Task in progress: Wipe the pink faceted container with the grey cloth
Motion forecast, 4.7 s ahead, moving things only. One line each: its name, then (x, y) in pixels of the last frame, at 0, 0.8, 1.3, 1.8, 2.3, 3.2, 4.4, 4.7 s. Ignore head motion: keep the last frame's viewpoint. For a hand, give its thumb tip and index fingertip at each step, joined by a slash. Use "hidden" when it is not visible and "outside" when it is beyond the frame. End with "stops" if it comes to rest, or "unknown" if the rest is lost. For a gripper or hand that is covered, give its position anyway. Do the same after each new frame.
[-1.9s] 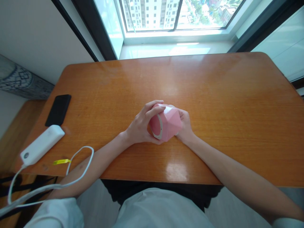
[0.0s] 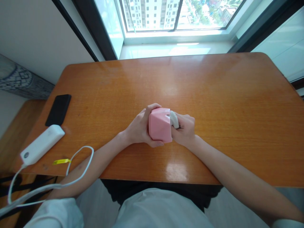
pink faceted container: (160, 125) (159, 124) (168, 120) stops
grey cloth: (174, 119) (172, 123) (179, 109) hidden hidden hidden hidden hidden
left hand: (163, 148)/(161, 107) (152, 141)/(162, 101) (164, 143)/(157, 100) (165, 137)/(164, 110) (166, 133)/(178, 135) (165, 135)/(177, 125) (167, 137)/(173, 118) (169, 140)/(171, 111)
right hand: (164, 121)/(169, 128) (167, 123)/(167, 130) (165, 111)/(168, 116) (164, 112)/(167, 115) (163, 112)/(164, 113) (164, 113)/(161, 110) unknown

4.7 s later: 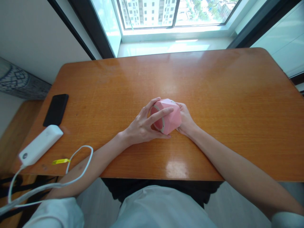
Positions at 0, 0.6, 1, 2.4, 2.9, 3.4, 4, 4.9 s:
pink faceted container: (167, 117) (167, 114) (162, 115) (167, 121) (164, 123) (158, 129) (168, 117) (168, 120)
grey cloth: hidden (178, 123) (176, 111) (174, 109) (176, 113) (172, 133) (180, 107) hidden
left hand: (168, 138)/(169, 109) (165, 134)/(171, 135) (159, 124)/(157, 121) (163, 127)/(165, 110) (166, 143)/(161, 104) (151, 129)/(171, 117) (162, 150)/(154, 98) (165, 131)/(176, 131)
right hand: (161, 108)/(161, 111) (162, 110)/(165, 110) (165, 112)/(171, 120) (160, 111)/(169, 119) (162, 116)/(171, 124) (164, 136)/(167, 138) (166, 108)/(169, 116) (161, 115)/(162, 116)

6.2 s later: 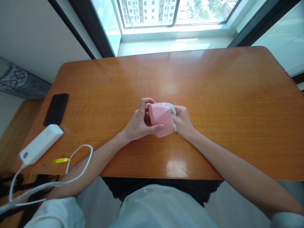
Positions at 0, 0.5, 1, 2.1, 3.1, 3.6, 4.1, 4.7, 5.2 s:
pink faceted container: (161, 119) (157, 124) (157, 124) (160, 119) (165, 117) stops
left hand: (165, 130)/(154, 106) (151, 107)/(156, 112) (144, 102)/(156, 112) (154, 112)/(156, 100) (157, 127)/(167, 110) (160, 128)/(168, 111) (162, 131)/(168, 106) (167, 138)/(164, 102) (168, 139)/(161, 101)
right hand: (157, 114)/(164, 119) (159, 120)/(165, 125) (159, 119)/(164, 123) (157, 112)/(163, 118) (160, 109)/(163, 115) stops

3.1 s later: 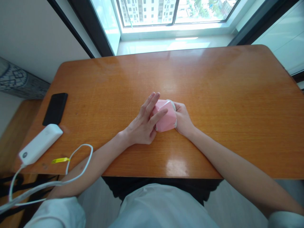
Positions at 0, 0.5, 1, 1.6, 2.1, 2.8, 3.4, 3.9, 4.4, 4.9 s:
pink faceted container: (164, 116) (164, 115) (164, 116) (164, 117) (163, 116) (161, 116) (161, 119) (162, 120) (159, 117) (161, 121)
left hand: (156, 126)/(166, 109) (160, 128)/(167, 110) (162, 130)/(167, 105) (167, 138)/(164, 101) (168, 138)/(161, 100) (165, 136)/(158, 99) (164, 137)/(170, 119) (167, 140)/(167, 111) (168, 135)/(161, 105) (165, 140)/(171, 122)
right hand: (160, 108)/(163, 114) (160, 108)/(163, 113) (159, 109)/(165, 114) (161, 109)/(164, 115) (160, 109)/(163, 115) (159, 112)/(164, 116) (158, 110)/(166, 117) (158, 112)/(166, 118) (158, 114)/(168, 119) (158, 113)/(166, 118)

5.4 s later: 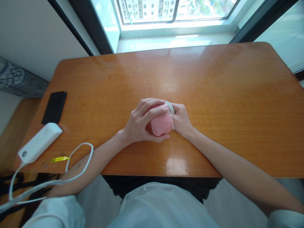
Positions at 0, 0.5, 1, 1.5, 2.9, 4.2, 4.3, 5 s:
left hand: (169, 138)/(169, 111) (167, 130)/(162, 103) (163, 139)/(168, 121) (168, 139)/(167, 107) (162, 124)/(161, 101) (167, 135)/(160, 101) (166, 138)/(160, 101) (165, 141)/(166, 111)

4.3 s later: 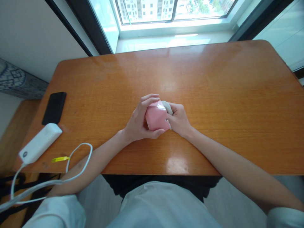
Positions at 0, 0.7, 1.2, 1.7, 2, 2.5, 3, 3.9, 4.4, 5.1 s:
left hand: (165, 137)/(158, 101) (164, 140)/(164, 110) (161, 144)/(165, 111) (165, 140)/(164, 105) (165, 135)/(160, 100) (163, 137)/(166, 113) (164, 136)/(157, 97) (165, 132)/(158, 97) (164, 138)/(164, 107) (162, 138)/(151, 94)
right hand: (158, 113)/(165, 117) (156, 110)/(165, 116) (156, 110)/(161, 115) (156, 110)/(165, 116) (159, 112)/(164, 116) (156, 110)/(166, 115) (157, 111)/(163, 116) (158, 112)/(163, 116) (158, 111)/(165, 116) (155, 110)/(152, 110)

